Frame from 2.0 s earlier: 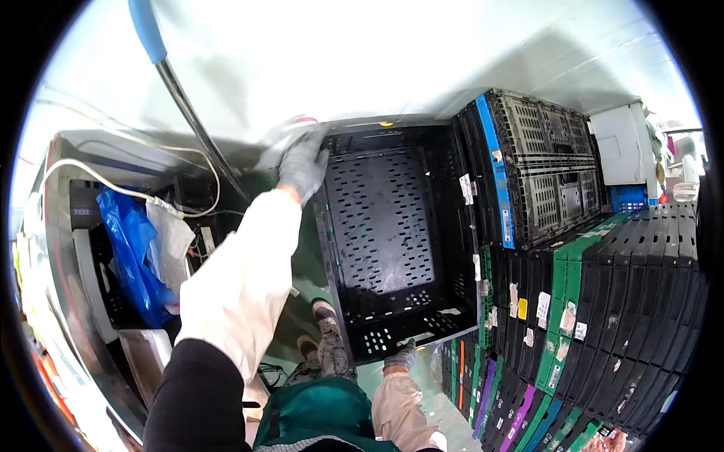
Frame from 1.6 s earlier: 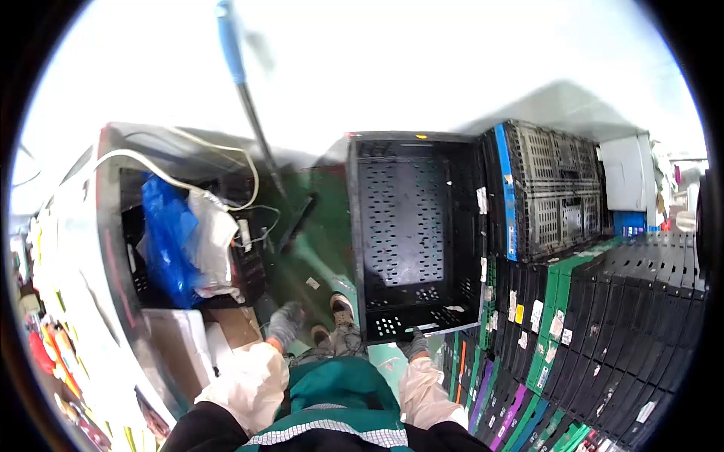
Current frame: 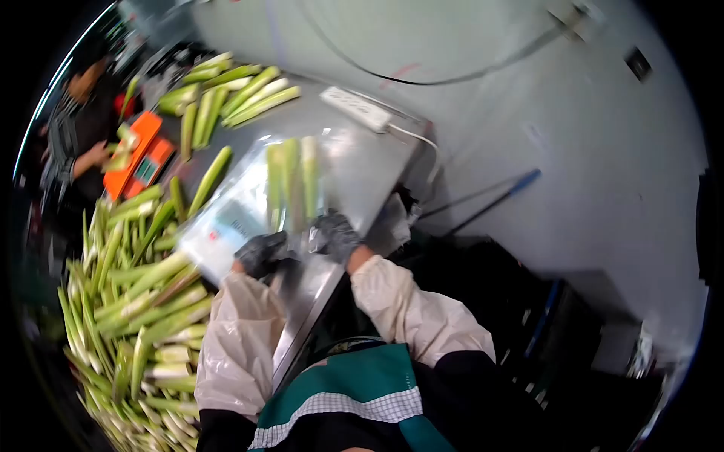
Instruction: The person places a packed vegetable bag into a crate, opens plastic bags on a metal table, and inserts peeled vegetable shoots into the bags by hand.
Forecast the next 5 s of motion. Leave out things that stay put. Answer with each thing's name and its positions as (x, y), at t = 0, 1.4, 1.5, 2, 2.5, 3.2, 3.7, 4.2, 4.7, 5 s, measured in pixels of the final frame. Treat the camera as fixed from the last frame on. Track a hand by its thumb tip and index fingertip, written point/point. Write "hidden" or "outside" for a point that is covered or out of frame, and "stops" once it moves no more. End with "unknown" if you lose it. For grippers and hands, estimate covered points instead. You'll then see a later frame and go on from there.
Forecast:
packed bag of green shoots: (292, 190) (498, 299) (489, 290) (462, 287) hidden hidden hidden hidden hidden hidden
clear plastic bag with printed label: hidden hidden hidden hidden hidden (275, 198) (275, 198) (284, 206) (289, 214) (288, 216)
left hand: (280, 259)/(284, 239) (367, 293)/(366, 292) (358, 292)/(352, 295) (382, 298)/(380, 298) (421, 289)/(423, 282) (265, 278)/(235, 248) (294, 243)/(269, 214) (283, 237)/(280, 227) (282, 246)/(280, 236) (238, 273)/(218, 269)
right hand: (311, 217)/(308, 220) (510, 306)/(509, 304) (498, 306)/(498, 305) (459, 307)/(458, 307) (475, 306)/(475, 305) (294, 213)/(300, 168) (314, 218)/(309, 188) (325, 206)/(322, 191) (341, 188)/(344, 186) (336, 196)/(338, 188)

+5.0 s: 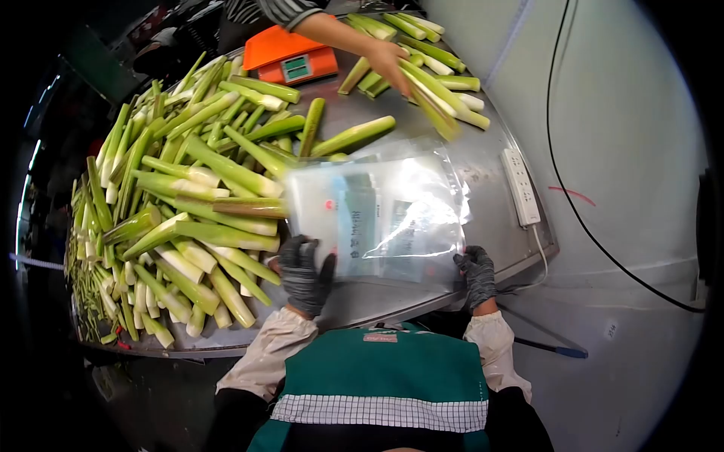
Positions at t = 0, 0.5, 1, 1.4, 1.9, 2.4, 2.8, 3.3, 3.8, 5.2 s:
clear plastic bag with printed label: (402, 229) (400, 233) (403, 247) (403, 247) (433, 206) (386, 214) (388, 228) (400, 230) (399, 217) (421, 238)
left hand: (330, 256)/(316, 240) (308, 272)/(298, 266) (368, 268)/(360, 247) (375, 295)/(369, 251) (387, 273)/(389, 259) (380, 266)/(372, 252) (377, 300)/(369, 299) (433, 306)/(427, 277) (402, 275)/(407, 265) (434, 279)/(425, 275)
right hand: (457, 254)/(462, 248) (468, 253)/(465, 251) (469, 271)/(470, 272) (497, 259)/(483, 252) (527, 242)/(503, 212) (446, 272)/(431, 264) (436, 276)/(434, 279) (429, 275)/(419, 273) (443, 263)/(411, 261) (447, 273)/(439, 270)

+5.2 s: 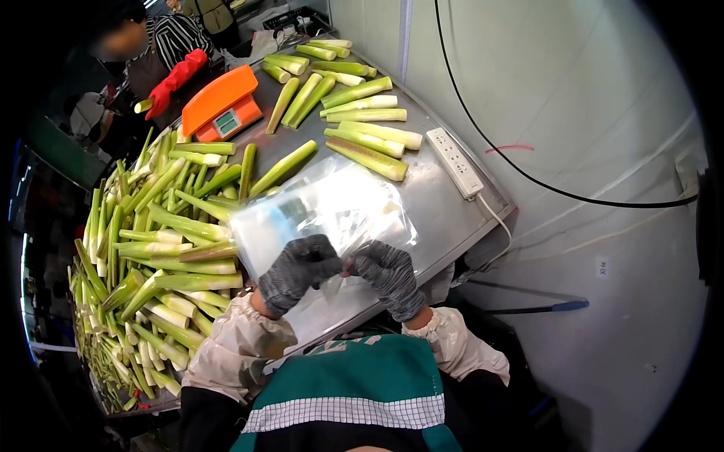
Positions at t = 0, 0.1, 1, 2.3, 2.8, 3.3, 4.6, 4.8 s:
clear plastic bag with printed label: (334, 237) (329, 239) (178, 194) (360, 180) (359, 209) (347, 216) (331, 225) (327, 226)
bunch of three peeled green shoots: (372, 147) (372, 147) (371, 143) (487, 232) (471, 241) (427, 232) (422, 208) (428, 203)
left hand: (344, 269)/(333, 268) (318, 250)/(314, 253) (122, 232)/(118, 226) (392, 196)/(392, 184) (409, 226)/(411, 216) (402, 225)/(402, 223) (342, 198)/(332, 199) (361, 217)/(353, 212)
right hand: (356, 260)/(349, 260) (345, 260)/(340, 257) (342, 154)/(339, 117) (547, 193)/(538, 166) (525, 231)/(529, 212) (469, 238)/(459, 228) (459, 200)/(485, 198) (456, 186)/(482, 194)

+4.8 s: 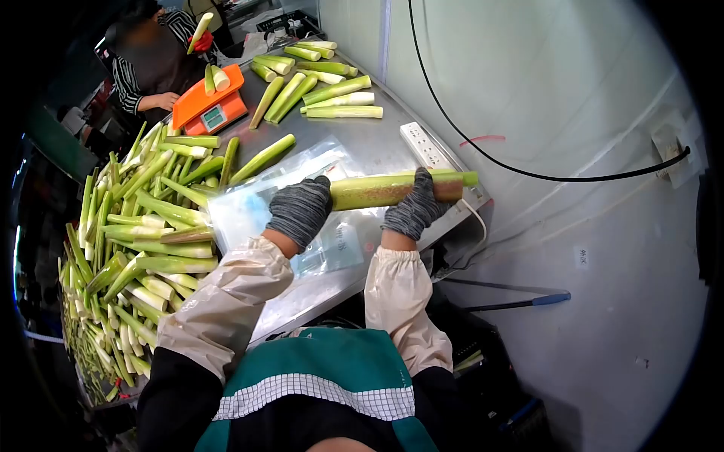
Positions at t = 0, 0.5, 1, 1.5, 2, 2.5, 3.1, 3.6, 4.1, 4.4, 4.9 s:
clear plastic bag with printed label: (292, 206) (288, 206) (276, 208) (273, 199) (266, 182) (312, 205) (323, 250) (328, 257) (339, 246) (337, 245) (333, 244)
bunch of three peeled green shoots: (396, 190) (376, 189) (366, 199) (364, 200) (401, 181) (407, 135) (353, 171) (338, 195) (348, 194) (348, 192) (348, 181)
left hand: (325, 197)/(317, 193) (326, 228)/(322, 208) (309, 215)/(308, 179) (310, 206)/(316, 197) (332, 182)/(341, 174) (343, 160)/(340, 152) (332, 209)/(326, 197) (327, 224)/(332, 210) (322, 217)/(326, 211) (322, 217)/(326, 208) (317, 208)/(320, 196)
right hand: (418, 168)/(448, 179) (402, 170)/(437, 185) (404, 186)/(412, 205) (402, 199)/(392, 205) (447, 197)/(449, 194) (435, 99)/(466, 105) (344, 158)/(384, 141) (306, 211)/(359, 158) (376, 187)/(376, 182) (376, 208)/(379, 208) (374, 205)/(376, 205)

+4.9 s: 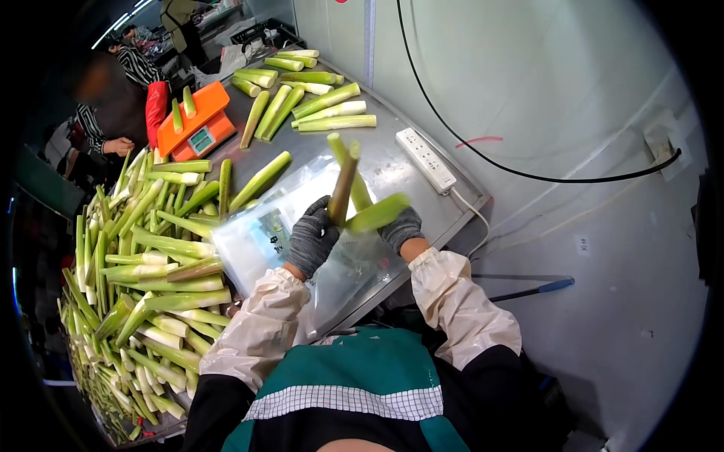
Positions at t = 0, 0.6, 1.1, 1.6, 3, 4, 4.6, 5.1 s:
clear plastic bag with printed label: (348, 262) (348, 297) (352, 299) (351, 300) (354, 289) (310, 258) (305, 244) (300, 233)
bunch of three peeled green shoots: (356, 198) (348, 314) (359, 305) (357, 305) (372, 301) (313, 254) (285, 245) (283, 234)
left hand: (331, 230)/(332, 218) (344, 297)/(362, 278) (330, 313)/(326, 293) (329, 314)/(324, 313) (315, 308)/(326, 272) (257, 270)/(251, 279) (252, 255)/(247, 262) (250, 229)/(246, 234)
right hand: (383, 218)/(384, 217) (374, 291)/(377, 284) (373, 286)/(377, 279) (372, 284)/(376, 276) (387, 272)/(385, 262) (371, 226)/(373, 226) (391, 211)/(392, 214) (372, 204)/(377, 206)

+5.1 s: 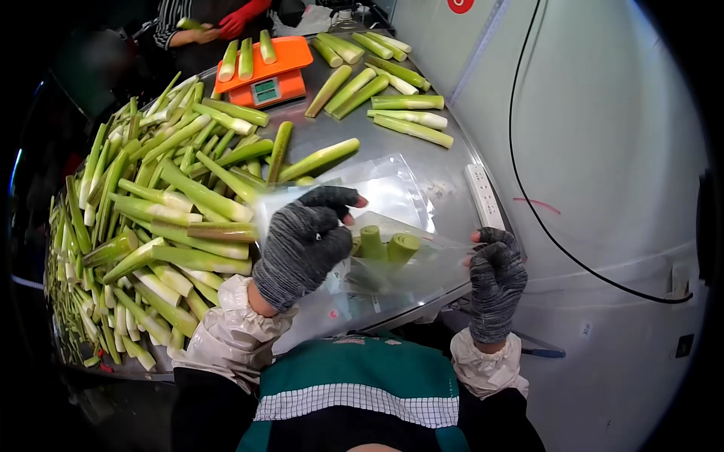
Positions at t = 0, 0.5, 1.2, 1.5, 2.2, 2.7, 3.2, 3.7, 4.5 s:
clear plastic bag with printed label: (402, 260) (398, 261) (393, 269) (397, 270) (390, 265) (397, 187) (386, 186) (382, 202) (398, 234)
bunch of three peeled green shoots: (381, 254) (388, 253) (385, 267) (392, 266) (387, 273) (391, 220) (382, 206) (382, 213) (396, 237)
left hand: (348, 237)/(340, 240) (363, 250)/(352, 250) (357, 262)/(353, 259) (367, 290)/(359, 266) (350, 244)/(356, 234) (325, 199)/(333, 163) (345, 158)/(344, 150) (355, 182)/(358, 165) (378, 277)/(388, 208)
right hand: (474, 255)/(478, 258) (517, 272)/(543, 232) (430, 311)/(424, 283) (448, 303)/(439, 283) (472, 254)/(476, 243) (526, 234)/(576, 122) (427, 184)/(411, 195) (418, 201)/(416, 193) (401, 287)/(419, 219)

